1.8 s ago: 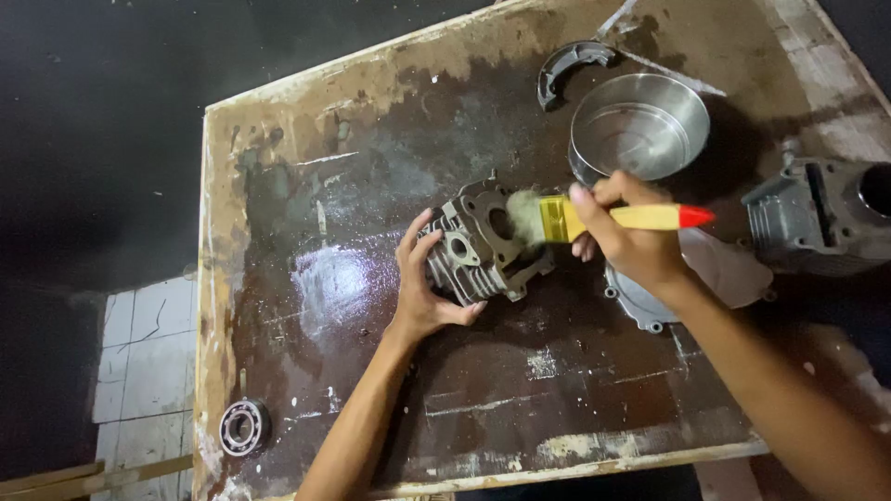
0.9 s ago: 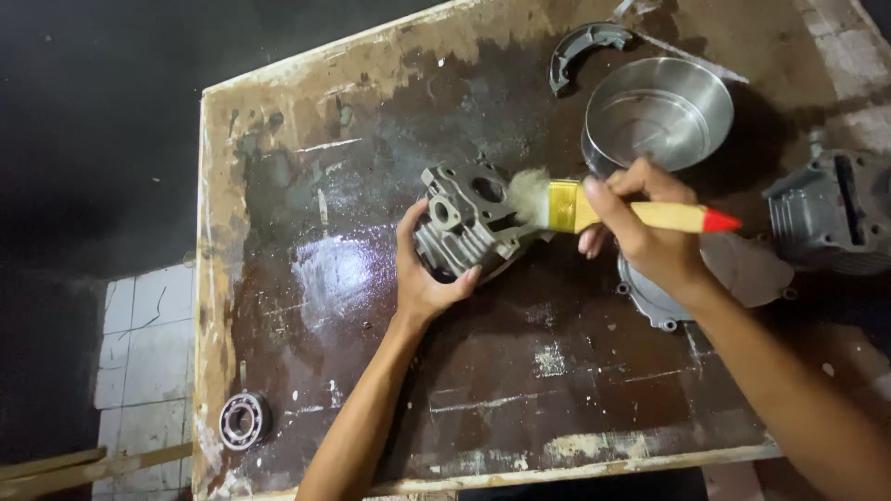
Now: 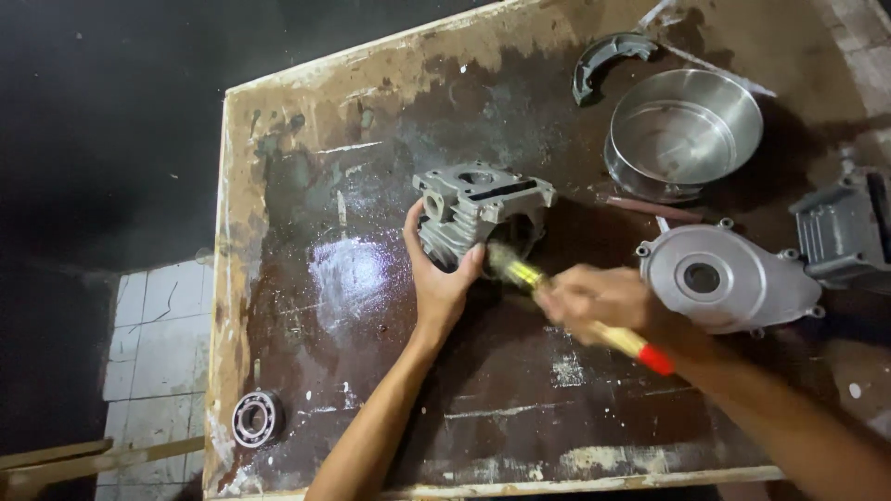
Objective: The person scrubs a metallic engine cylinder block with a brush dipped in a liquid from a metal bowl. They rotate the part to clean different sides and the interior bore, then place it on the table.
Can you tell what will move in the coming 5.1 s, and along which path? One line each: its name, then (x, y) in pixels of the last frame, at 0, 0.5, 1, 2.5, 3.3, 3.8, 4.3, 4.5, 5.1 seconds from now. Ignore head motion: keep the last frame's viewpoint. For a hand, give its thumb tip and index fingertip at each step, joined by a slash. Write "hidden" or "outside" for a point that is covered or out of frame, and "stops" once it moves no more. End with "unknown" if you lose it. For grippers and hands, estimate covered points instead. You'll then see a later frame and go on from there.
yellow paintbrush with red tip: (574, 308) (582, 303) (750, 121) (596, 292) (570, 320) (582, 306) (593, 298) (619, 272) (601, 272)
left hand: (482, 251)/(424, 199) (495, 259)/(437, 197) (500, 268)/(433, 202) (480, 230)/(451, 209) (467, 243)/(451, 219) (469, 241)/(457, 217) (477, 245)/(459, 218) (475, 239)/(460, 210) (477, 242)/(460, 211)
right hand: (574, 308)/(563, 314) (583, 286)/(597, 299) (719, 90)/(733, 110) (589, 279)/(600, 284) (573, 299)/(569, 309) (572, 270)/(589, 273) (567, 281)/(571, 293) (589, 267)/(604, 264) (579, 261)/(594, 262)

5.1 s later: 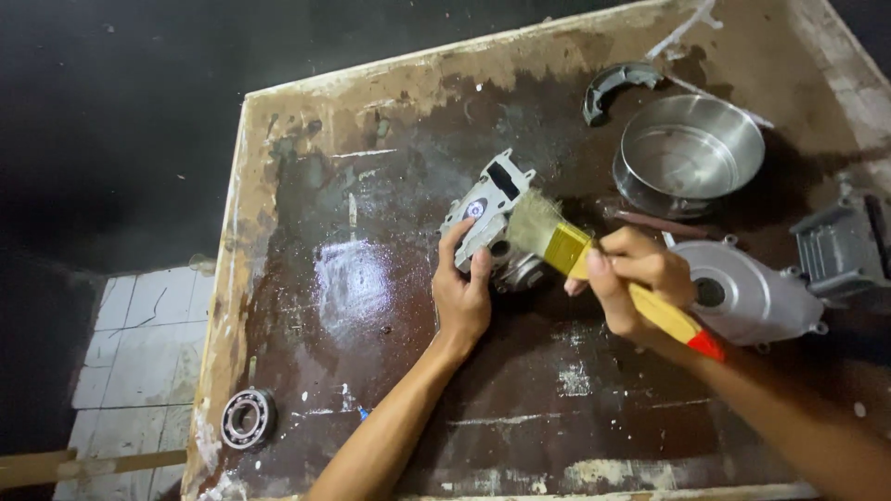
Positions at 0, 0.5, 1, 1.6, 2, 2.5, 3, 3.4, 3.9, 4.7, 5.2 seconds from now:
yellow paintbrush with red tip: (608, 274) (596, 292) (604, 292) (595, 300) (630, 270) (614, 280) (647, 250) (636, 257) (652, 209) (647, 247) (655, 232)
right hand: (587, 264)/(603, 263) (584, 288)/(598, 283) (598, 282)/(612, 274) (591, 279)/(614, 275) (599, 281)/(613, 281) (591, 280)/(614, 273) (625, 248)/(651, 238) (626, 246)/(651, 237) (615, 213)/(632, 219) (616, 248)/(636, 247) (616, 239)/(638, 239)

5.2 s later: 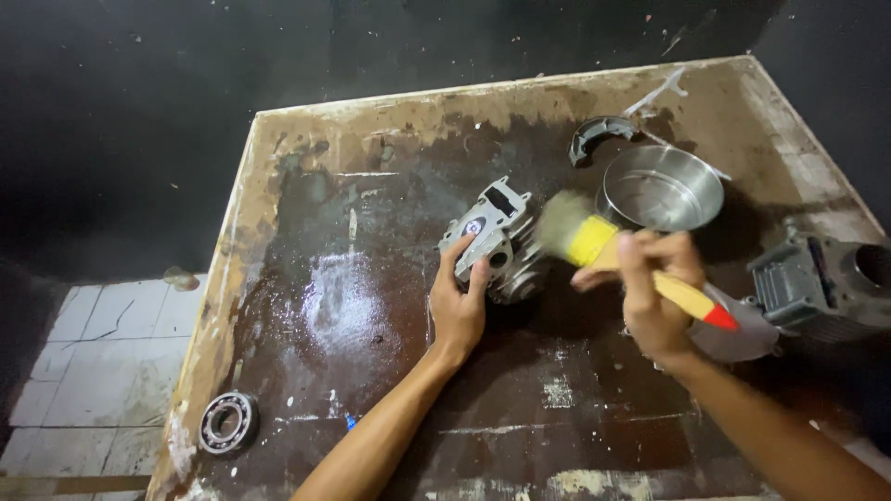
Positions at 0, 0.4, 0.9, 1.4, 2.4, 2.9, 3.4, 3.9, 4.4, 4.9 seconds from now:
yellow paintbrush with red tip: (631, 262) (585, 298) (610, 277) (611, 280) (616, 243) (601, 210) (606, 220) (623, 220) (606, 241) (586, 260)
left hand: (482, 261)/(468, 237) (482, 261)/(469, 237) (483, 260)/(469, 237) (482, 261)/(469, 236) (485, 260)/(471, 236) (488, 263)/(471, 236) (486, 264)/(470, 235) (486, 261)/(471, 235) (474, 258)/(470, 232) (464, 257)/(475, 232)
right hand: (598, 266)/(617, 267) (592, 273)/(608, 276) (611, 253)/(626, 255) (605, 270)/(616, 266) (597, 236)/(614, 237) (568, 188)/(588, 213) (589, 197)/(596, 213) (600, 200)/(615, 214) (581, 225)/(586, 236) (557, 237)/(570, 251)

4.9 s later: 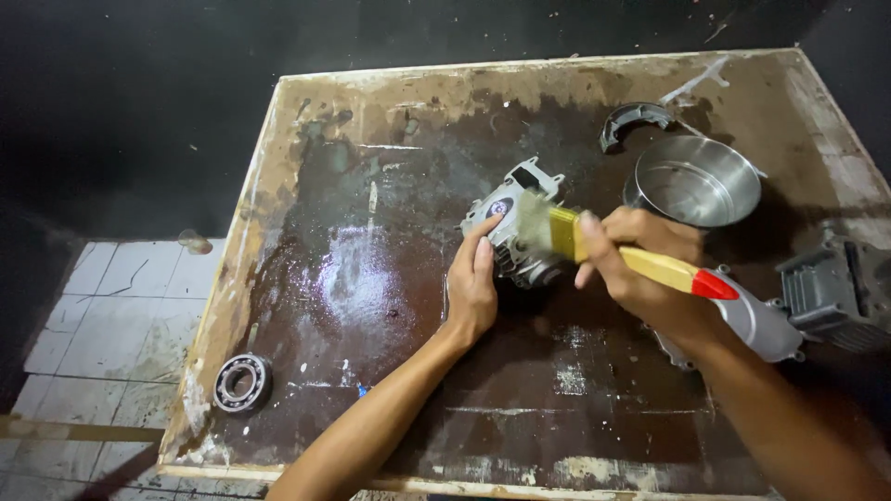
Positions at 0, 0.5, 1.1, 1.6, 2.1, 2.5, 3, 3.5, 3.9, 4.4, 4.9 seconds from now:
gray metal finned engine cylinder part: (517, 224) (531, 215) (524, 233) (513, 228) (534, 252) (570, 263) (536, 237) (528, 232) (520, 223) (515, 223) (508, 227)
yellow paintbrush with red tip: (613, 250) (658, 213) (610, 237) (576, 227) (603, 236) (648, 235) (586, 197) (565, 184) (608, 133) (782, 158) (748, 182)
left hand: (483, 242)/(496, 217) (499, 238)/(497, 214) (503, 283)/(502, 215) (497, 235)/(494, 193) (508, 229)/(515, 213) (528, 211)/(517, 235) (480, 192)/(493, 199) (473, 207)/(481, 211) (474, 207)/(470, 189) (498, 218)/(464, 178) (478, 220)/(454, 187)
right hand: (584, 226)/(596, 241) (633, 195)/(642, 213) (574, 234)/(584, 229) (542, 214)/(561, 227) (559, 228)/(586, 261) (587, 211)/(641, 252) (534, 169)/(570, 200) (521, 173)/(543, 171) (573, 85)/(587, 146) (783, 112)/(771, 152) (731, 161)/(745, 181)

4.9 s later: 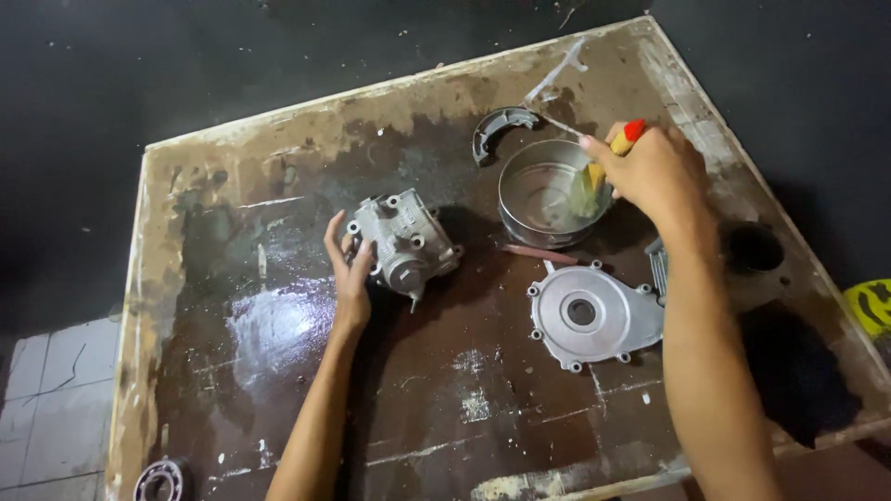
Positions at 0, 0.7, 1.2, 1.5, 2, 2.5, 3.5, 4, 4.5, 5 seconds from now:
yellow paintbrush with red tip: (608, 161) (552, 182) (598, 133) (566, 163) (452, 255) (469, 247) (499, 244) (488, 247) (473, 262) (468, 260)
left hand: (366, 245)/(340, 214) (370, 248)/(346, 218) (368, 249)/(348, 220) (369, 249)/(351, 222) (373, 242)/(359, 210) stops
right hand: (587, 144)/(608, 160) (535, 163)/(542, 181) (607, 104)/(599, 121) (582, 130)/(579, 151) (455, 235)/(465, 244) (473, 240)/(477, 249) (487, 234)/(492, 252) (474, 240)/(489, 259) (463, 255)/(468, 268) (457, 250)/(460, 264)

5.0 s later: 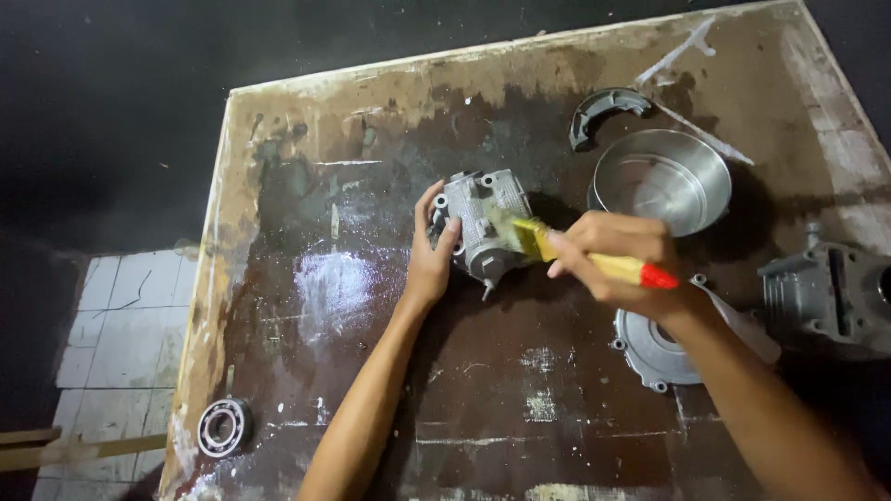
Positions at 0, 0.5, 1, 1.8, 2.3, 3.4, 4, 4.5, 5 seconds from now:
yellow paintbrush with red tip: (574, 252) (558, 249) (579, 242) (552, 203) (542, 194) (526, 207) (587, 247) (557, 270) (571, 235)
right hand: (563, 238)/(563, 255) (558, 236)/(562, 254) (573, 222)/(580, 243) (551, 190)/(558, 210) (519, 172)/(535, 205) (530, 188)/(535, 206) (577, 234)/(585, 256) (550, 239)/(557, 257) (555, 240)/(555, 255)

